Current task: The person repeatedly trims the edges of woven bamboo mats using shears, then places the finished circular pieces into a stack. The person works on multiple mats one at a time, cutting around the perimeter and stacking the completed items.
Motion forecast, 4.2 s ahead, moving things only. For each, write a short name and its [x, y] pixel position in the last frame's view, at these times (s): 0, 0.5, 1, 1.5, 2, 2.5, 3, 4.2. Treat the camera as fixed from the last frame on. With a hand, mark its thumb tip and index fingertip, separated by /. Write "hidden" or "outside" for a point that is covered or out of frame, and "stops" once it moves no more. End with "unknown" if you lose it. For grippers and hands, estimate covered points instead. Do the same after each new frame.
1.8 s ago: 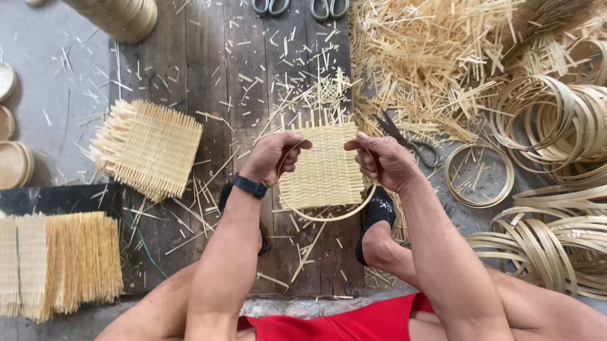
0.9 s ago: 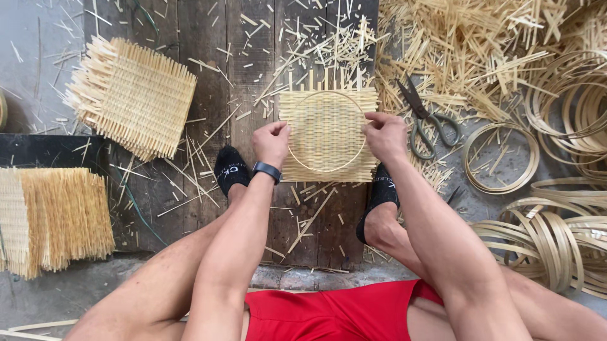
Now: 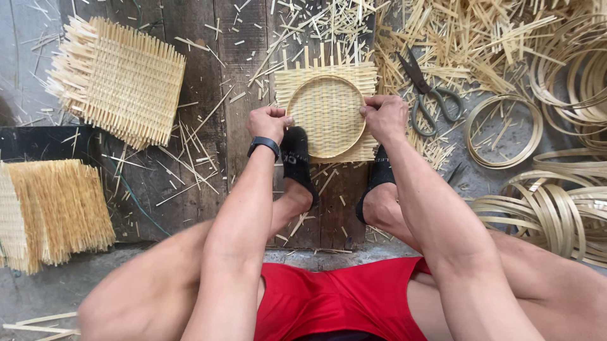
woven bamboo mat: [326, 113] [326, 113] [341, 101] [340, 101] [329, 131] [348, 93] [326, 124] [331, 125]
bamboo rim hoop: [325, 117] [330, 118] [335, 116] [336, 118] [329, 132] [346, 101] [324, 127] [330, 125]
round wooden mold: hidden hidden hidden hidden hidden [329, 108] [319, 127] [331, 125]
large metal shears: [427, 94] [427, 94] [427, 94] [427, 94] [427, 94] [427, 94] [415, 105] [397, 141]
left hand: [289, 119]/[284, 114] [293, 122]/[287, 117] [318, 83]/[316, 74] [323, 84]/[324, 82] [319, 86]/[315, 97] [338, 116]/[330, 92] [321, 150]/[306, 130] [351, 142]/[327, 100]
right hand: [363, 109]/[367, 99] [366, 108]/[370, 100] [313, 163]/[313, 115] [318, 141]/[311, 115] [334, 82]/[330, 88] [472, 108]/[474, 110] [416, 134]/[432, 117] [384, 154]/[403, 160]

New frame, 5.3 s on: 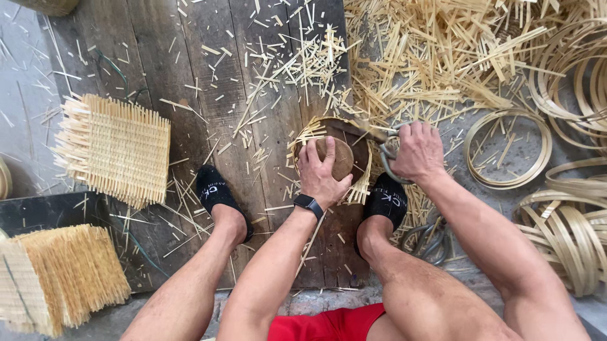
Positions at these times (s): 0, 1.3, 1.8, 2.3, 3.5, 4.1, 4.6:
large metal shears: [387, 138] [381, 140] [380, 137] [382, 138] [427, 157] [410, 162] [415, 213]
left hand: [349, 178]/[332, 134] [343, 177]/[327, 136] [341, 177]/[330, 135] [346, 171]/[331, 137] [350, 165]/[318, 134] [347, 166]/[313, 136] [341, 171]/[318, 136]
right hand: [401, 145]/[413, 135] [396, 148]/[410, 138] [398, 140]/[408, 135] [385, 153]/[409, 135] [410, 165]/[435, 163] [395, 176]/[418, 176] [399, 222]/[417, 226]

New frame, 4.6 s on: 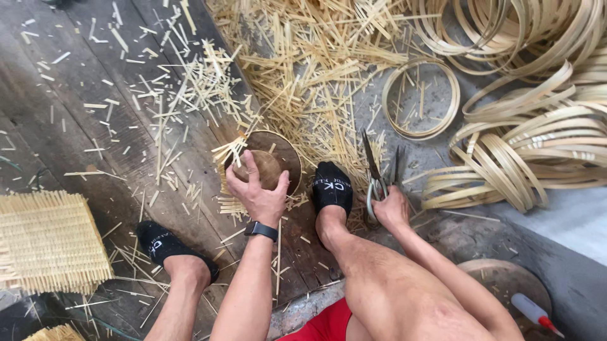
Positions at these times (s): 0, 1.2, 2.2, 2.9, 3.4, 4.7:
woven bamboo mat: [262, 166] [240, 157] [264, 159] [263, 156] [266, 159] hidden
bamboo rim hoop: [263, 167] [241, 156] [266, 159] [266, 159] [266, 160] [264, 166]
round wooden mold: [262, 168] [242, 159] [266, 158] [269, 159] [267, 160] [267, 168]
large metal shears: [376, 182] hidden [371, 155] stops
large metal shears: hidden outside [313, 124] [306, 120] stops
left hand: [287, 173]/[247, 149] [270, 153]/[225, 142] [291, 160]/[235, 146] [293, 174]/[261, 134] [293, 174]/[260, 136] [279, 196]/[286, 155]
right hand: [365, 196]/[383, 193] outside [324, 132]/[341, 115] [324, 124]/[337, 105] [329, 114]/[340, 108] [332, 115]/[339, 108]

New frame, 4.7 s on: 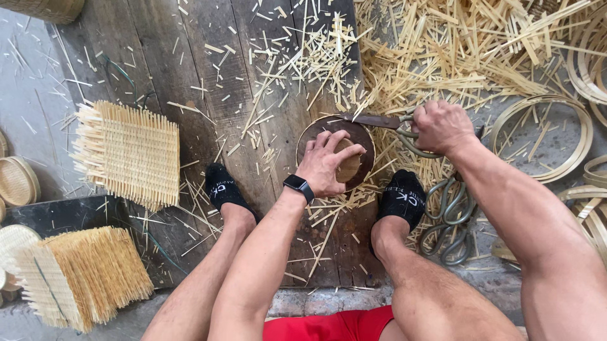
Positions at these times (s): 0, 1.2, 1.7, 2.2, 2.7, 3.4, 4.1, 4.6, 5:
bamboo rim hoop: [336, 153] [330, 157] [331, 156] [339, 165] [338, 163] [343, 158] [350, 144] [339, 160] [341, 165]
round wooden mold: [339, 156] [332, 157] [331, 159] [338, 168] [339, 165] [342, 159] [356, 158] [339, 166] [341, 170]
large metal shears: [398, 123] [440, 167] [447, 86] [443, 90] [443, 90] [443, 90] [443, 90] [446, 101] [417, 140]
left hand: [339, 187]/[362, 151] [357, 168]/[332, 132] [318, 121]/[314, 121] [342, 126]/[335, 122] [306, 159]/[303, 153] [323, 182]/[326, 179] [331, 172]/[324, 148] [316, 144]/[316, 126] [337, 146]/[347, 127]
right hand: [419, 125]/[429, 121] [444, 182]/[459, 173] [426, 122]/[463, 98] [368, 154]/[372, 156] [372, 167]/[372, 165] [369, 175]/[366, 173] [414, 123]/[438, 106] [450, 137]/[458, 125] [422, 154]/[440, 133]

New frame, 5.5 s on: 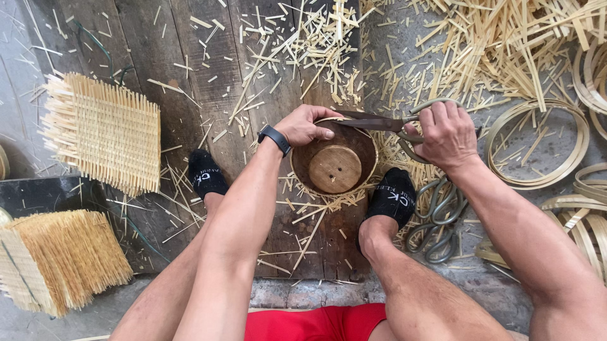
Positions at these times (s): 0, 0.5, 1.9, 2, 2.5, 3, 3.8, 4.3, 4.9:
woven bamboo mat: hidden hidden hidden hidden [303, 147] [281, 89] [270, 54] [335, 130] [334, 128]
bamboo rim hoop: [334, 157] [335, 154] [337, 152] [333, 158] [303, 147] [281, 89] [270, 54] [335, 130] [334, 128]
round wooden mold: [334, 163] [334, 160] [336, 153] [334, 157] [431, 135] [439, 162] [328, 165] [343, 185] [343, 185]
large metal shears: [398, 125] [404, 122] [433, 91] stops
left hand: [331, 136]/[339, 120] [333, 132]/[337, 117] [285, 125]/[293, 132] [292, 132]/[298, 131] [267, 123]/[261, 119] [292, 133]/[299, 122] [302, 121]/[307, 102] [324, 197]/[336, 170] [323, 194]/[335, 169]
right hand: [408, 122]/[428, 119] [423, 117]/[435, 116] [323, 182]/[331, 128] [323, 187]/[332, 133] [452, 161]/[443, 109] [468, 177]/[459, 143] [331, 166]/[332, 135] [404, 121]/[388, 111] [393, 130]/[381, 122]

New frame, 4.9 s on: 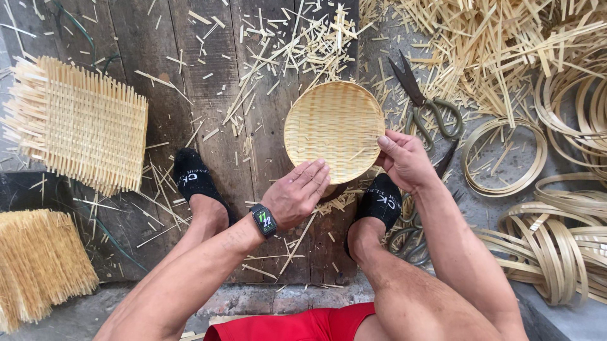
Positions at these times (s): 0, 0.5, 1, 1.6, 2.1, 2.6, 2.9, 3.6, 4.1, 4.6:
woven bamboo mat: [334, 132] [330, 126] [276, 63] outside outside stops
bamboo rim hoop: [334, 132] [330, 126] [276, 63] outside outside stops
round wooden mold: [335, 190] [335, 190] [335, 190] [335, 190] [321, 166] [338, 134] [356, 145] hidden hidden hidden
woven bamboo mat: [89, 125] [89, 125] [89, 125] [89, 125] [89, 125] [96, 116] [95, 118] [328, 144] [304, 142] [290, 139]
left hand: [314, 198]/[326, 174] [314, 191]/[324, 167] [278, 123]/[289, 113] [218, 44]/[219, 29] [170, 147]/[116, 122] [165, 152]/[124, 135] [150, 151]/[132, 136] [312, 189]/[307, 167] [268, 153]/[262, 140] [211, 134]/[190, 125]
right hand: [381, 138]/[369, 130] [377, 141]/[365, 132] [392, 151]/[380, 147] [401, 189]/[391, 186] [323, 204]/[328, 148] [357, 140]/[345, 137] [392, 148]/[380, 147] [357, 146]/[363, 132] [344, 149]/[357, 135] [448, 171]/[450, 168]

